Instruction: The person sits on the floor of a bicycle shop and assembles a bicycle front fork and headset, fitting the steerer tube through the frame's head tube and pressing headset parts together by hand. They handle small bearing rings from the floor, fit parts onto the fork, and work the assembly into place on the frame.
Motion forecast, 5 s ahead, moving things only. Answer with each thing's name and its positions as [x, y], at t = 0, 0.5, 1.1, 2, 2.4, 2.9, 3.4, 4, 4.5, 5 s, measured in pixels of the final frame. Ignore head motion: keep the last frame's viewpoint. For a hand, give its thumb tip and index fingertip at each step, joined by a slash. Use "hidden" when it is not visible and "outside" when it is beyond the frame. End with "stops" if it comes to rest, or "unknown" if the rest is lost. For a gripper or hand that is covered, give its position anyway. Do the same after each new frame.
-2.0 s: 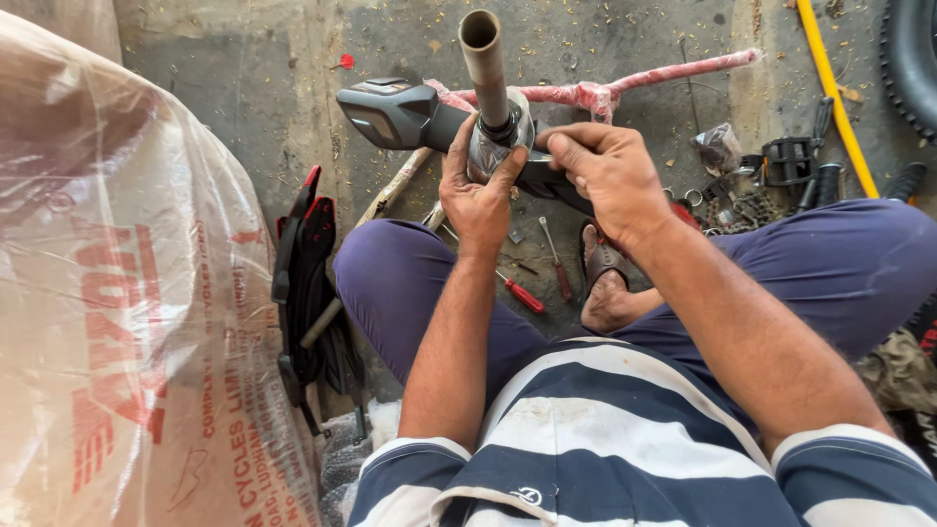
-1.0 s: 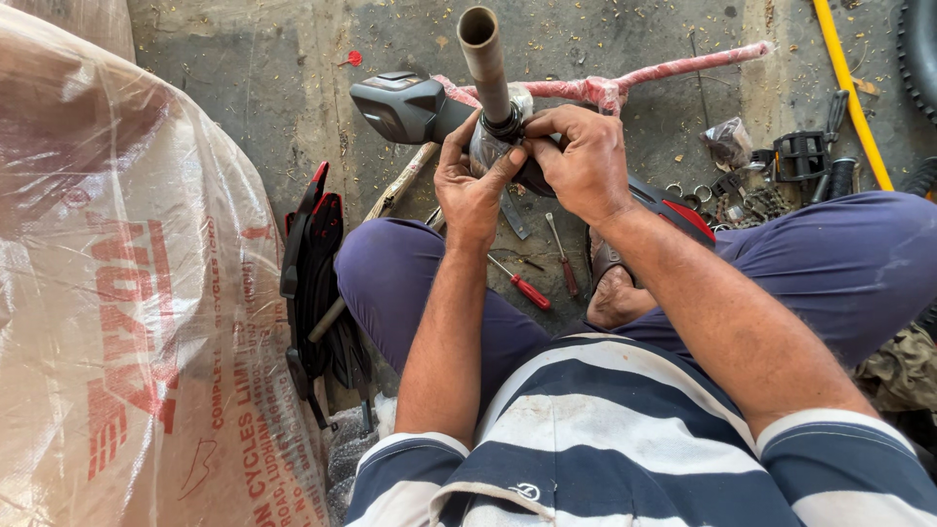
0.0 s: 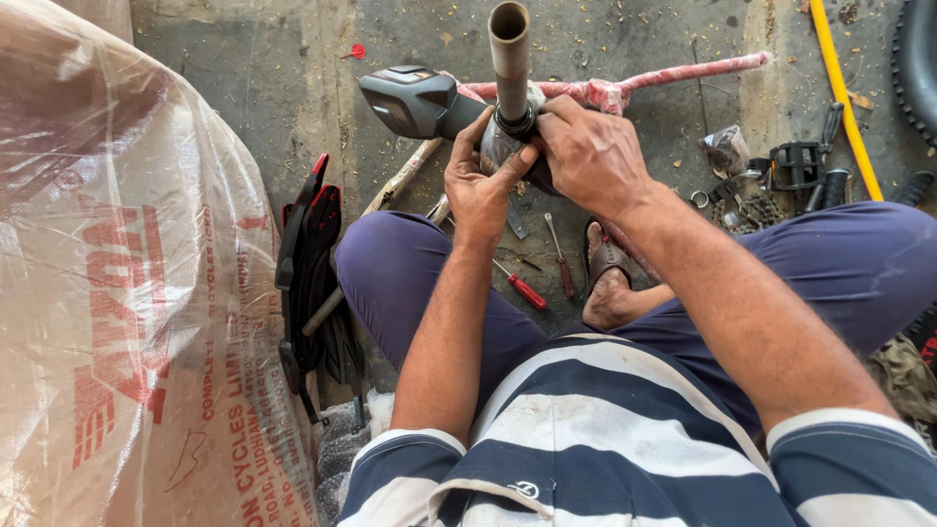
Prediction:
bicycle front fork with steel steerer tube: [512, 117] [529, 124] [662, 155] [579, 137] [533, 126] [506, 119] [508, 118] [513, 127] stops
black mudguard with red tip: [455, 114] [467, 122] [567, 144] [501, 137] [471, 124] [454, 120] [453, 120] [455, 127] [456, 132] [453, 136]
left hand: [531, 148]/[498, 106] [549, 155]/[510, 109] [672, 191]/[614, 141] [601, 173]/[561, 127] [553, 161]/[519, 116] [527, 150]/[492, 110] [526, 151]/[493, 113] [529, 163]/[498, 122] stops
right hand: [542, 140]/[539, 127] [573, 122]/[572, 107] [707, 147]/[729, 119] [583, 137]/[600, 104] [619, 139]/[610, 128] [585, 133]/[573, 123] [553, 127]/[544, 118] [542, 148]/[543, 137] stops

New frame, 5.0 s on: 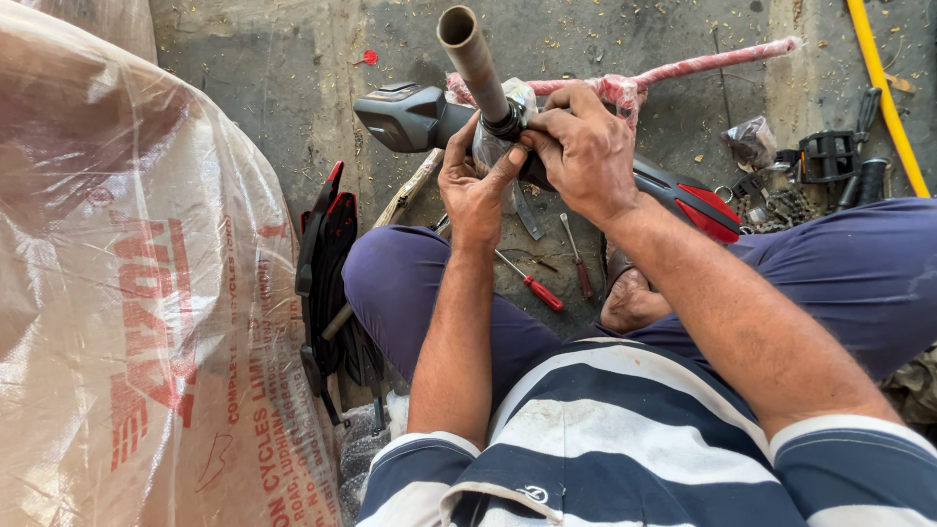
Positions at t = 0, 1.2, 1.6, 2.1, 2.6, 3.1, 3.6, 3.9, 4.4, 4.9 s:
black mudguard with red tip: [445, 124] [443, 128] [441, 129] [438, 130] [440, 129] [544, 169] [557, 164] stops
left hand: [519, 154]/[489, 115] [515, 159]/[485, 120] [513, 159]/[483, 120] [508, 158]/[479, 120] [510, 160]/[481, 119] [502, 148]/[470, 108] [520, 146]/[486, 105] [525, 142]/[476, 110] [528, 152]/[469, 119] [508, 149]/[478, 113]
right hand: [528, 136]/[532, 121] [530, 142]/[534, 133] [524, 142]/[526, 125] [519, 143]/[523, 129] [529, 143]/[536, 136] [584, 136]/[594, 110] [576, 226]/[607, 144] [591, 213]/[627, 157] [593, 214]/[631, 162] [589, 220]/[630, 164]

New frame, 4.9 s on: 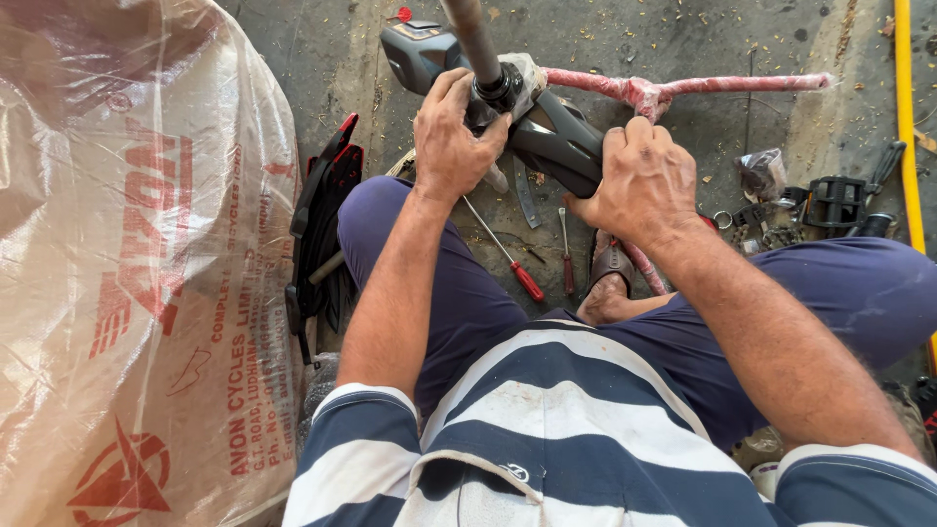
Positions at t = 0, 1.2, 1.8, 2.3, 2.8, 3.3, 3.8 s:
black mudguard with red tip: [553, 142] [535, 151] [542, 149] [546, 147] [537, 144] [536, 146] [447, 87]
left hand: [504, 118]/[481, 77] [510, 115]/[478, 80] [514, 114]/[481, 79] stops
right hand: [569, 201]/[616, 154] [551, 120]/[545, 105] [559, 114]/[547, 93] [552, 104]/[546, 87] [535, 106]/[539, 95] [531, 110]/[531, 96] [516, 104]/[520, 98]

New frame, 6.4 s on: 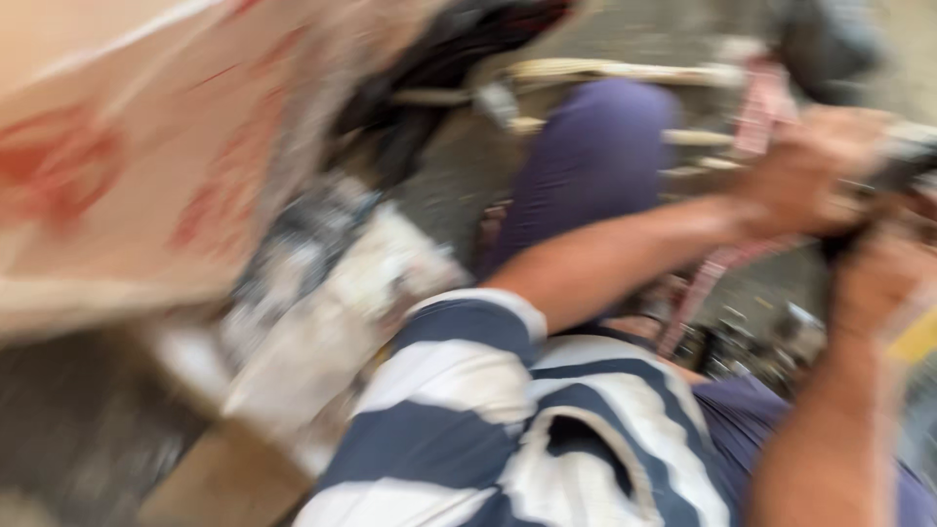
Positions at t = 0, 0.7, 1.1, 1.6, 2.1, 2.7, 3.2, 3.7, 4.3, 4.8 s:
bicycle front fork with steel steerer tube: [900, 161] [883, 296] [892, 295] [902, 261] [907, 232] [898, 229] [861, 195] [821, 170] [808, 158] [801, 158]
black mudguard with red tip: [827, 66] [824, 181] [831, 172] [845, 145] [815, 137] [814, 130] [796, 108] [772, 99] [757, 93] [759, 92]
left hand: [916, 203]/[915, 115] [842, 300]/[884, 236] [844, 294]/[889, 229] [851, 279]/[895, 196] [858, 267]/[884, 163] [861, 266]/[888, 185] [820, 234]/[831, 169] [783, 210]/[800, 147] [771, 197]/[782, 138] [766, 196]/[779, 139]
right hand: [874, 219]/[887, 208] [853, 306]/[869, 313] [859, 303]/[872, 311] [874, 275]/[886, 276] [884, 248]/[903, 240] [880, 252]/[906, 237] [879, 243]/[893, 238] [826, 208]/[850, 202] [813, 199]/[838, 186] [799, 198]/[819, 190]

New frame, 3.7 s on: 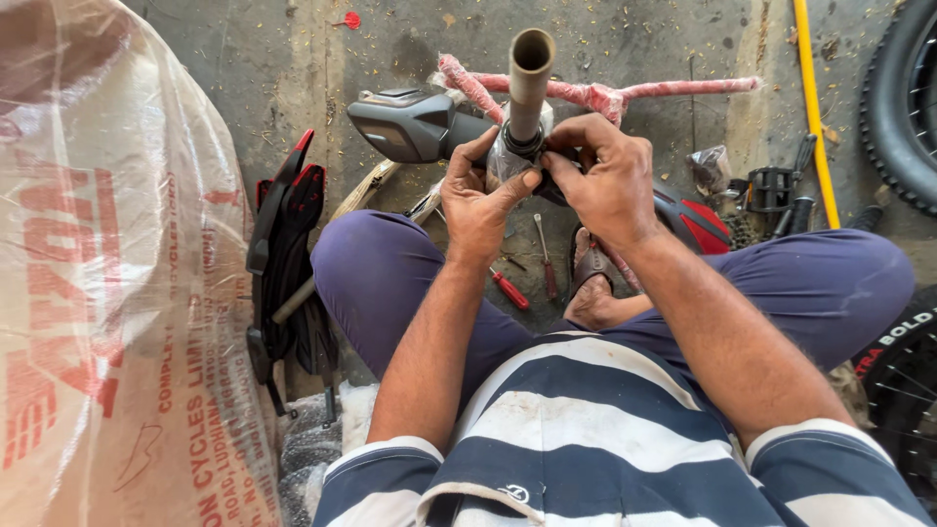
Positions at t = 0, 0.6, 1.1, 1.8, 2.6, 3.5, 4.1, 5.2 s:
bicycle front fork with steel steerer tube: [521, 136] [506, 139] [504, 141] [501, 143] [497, 147] [542, 154] [589, 159] [618, 155]
black mudguard with red tip: [447, 132] [436, 137] [436, 136] [436, 137] [431, 140] [468, 168] [505, 180] [530, 180]
left hand: [534, 176]/[502, 131] [517, 177]/[488, 136] [515, 180]/[487, 138] [512, 181]/[485, 140] [506, 183]/[480, 142] [556, 205]/[514, 151] [554, 193]/[548, 156] [590, 217]/[571, 159]
right hand: [549, 154]/[556, 138] [535, 158]/[536, 139] [531, 163]/[534, 148] [534, 161]/[534, 143] [523, 165]/[527, 152] [546, 204]/[564, 159] [566, 197]/[603, 166] [591, 195]/[628, 158]

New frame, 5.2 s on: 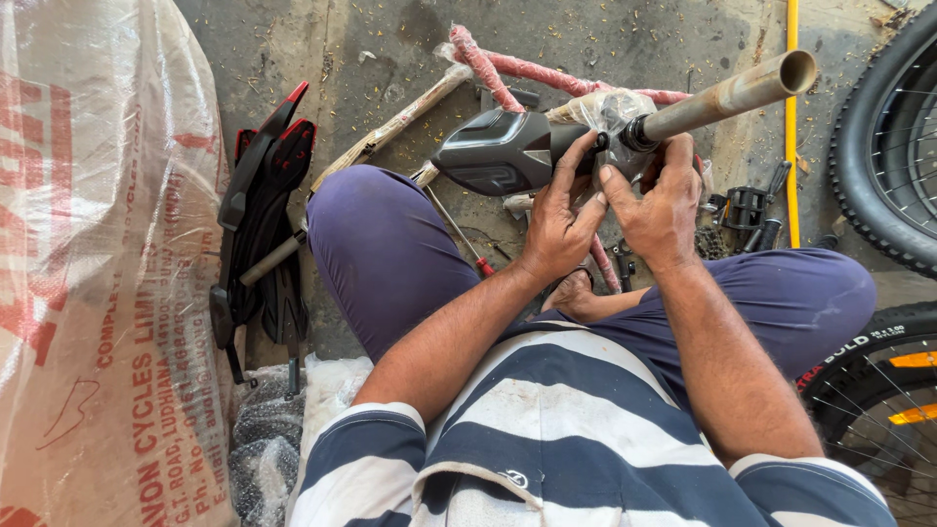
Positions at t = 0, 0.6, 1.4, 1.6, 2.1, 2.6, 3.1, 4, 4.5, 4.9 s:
bicycle front fork with steel steerer tube: [638, 133] [625, 132] [546, 96] [540, 105] [574, 115] [598, 124] [628, 137] [638, 138] stops
black mudguard with red tip: [545, 149] [533, 149] [467, 95] [464, 87] [502, 104] [511, 123] [529, 131] stops
left hand: [601, 195]/[591, 132] [581, 173]/[579, 126] [518, 98]/[527, 79] [517, 94]/[528, 77] [542, 112]/[552, 90] [559, 132]/[564, 108] [589, 157]/[591, 126] [593, 156]/[595, 122] [593, 160]/[590, 118] [577, 159]/[589, 117]
right hand: [605, 173]/[647, 139] [593, 170]/[636, 137] [584, 161]/[610, 87] [577, 178]/[601, 87] [606, 172]/[639, 115] [634, 180]/[655, 112] [630, 184]/[655, 104] [594, 185]/[606, 173] [592, 200]/[586, 184] [581, 192]/[630, 159]

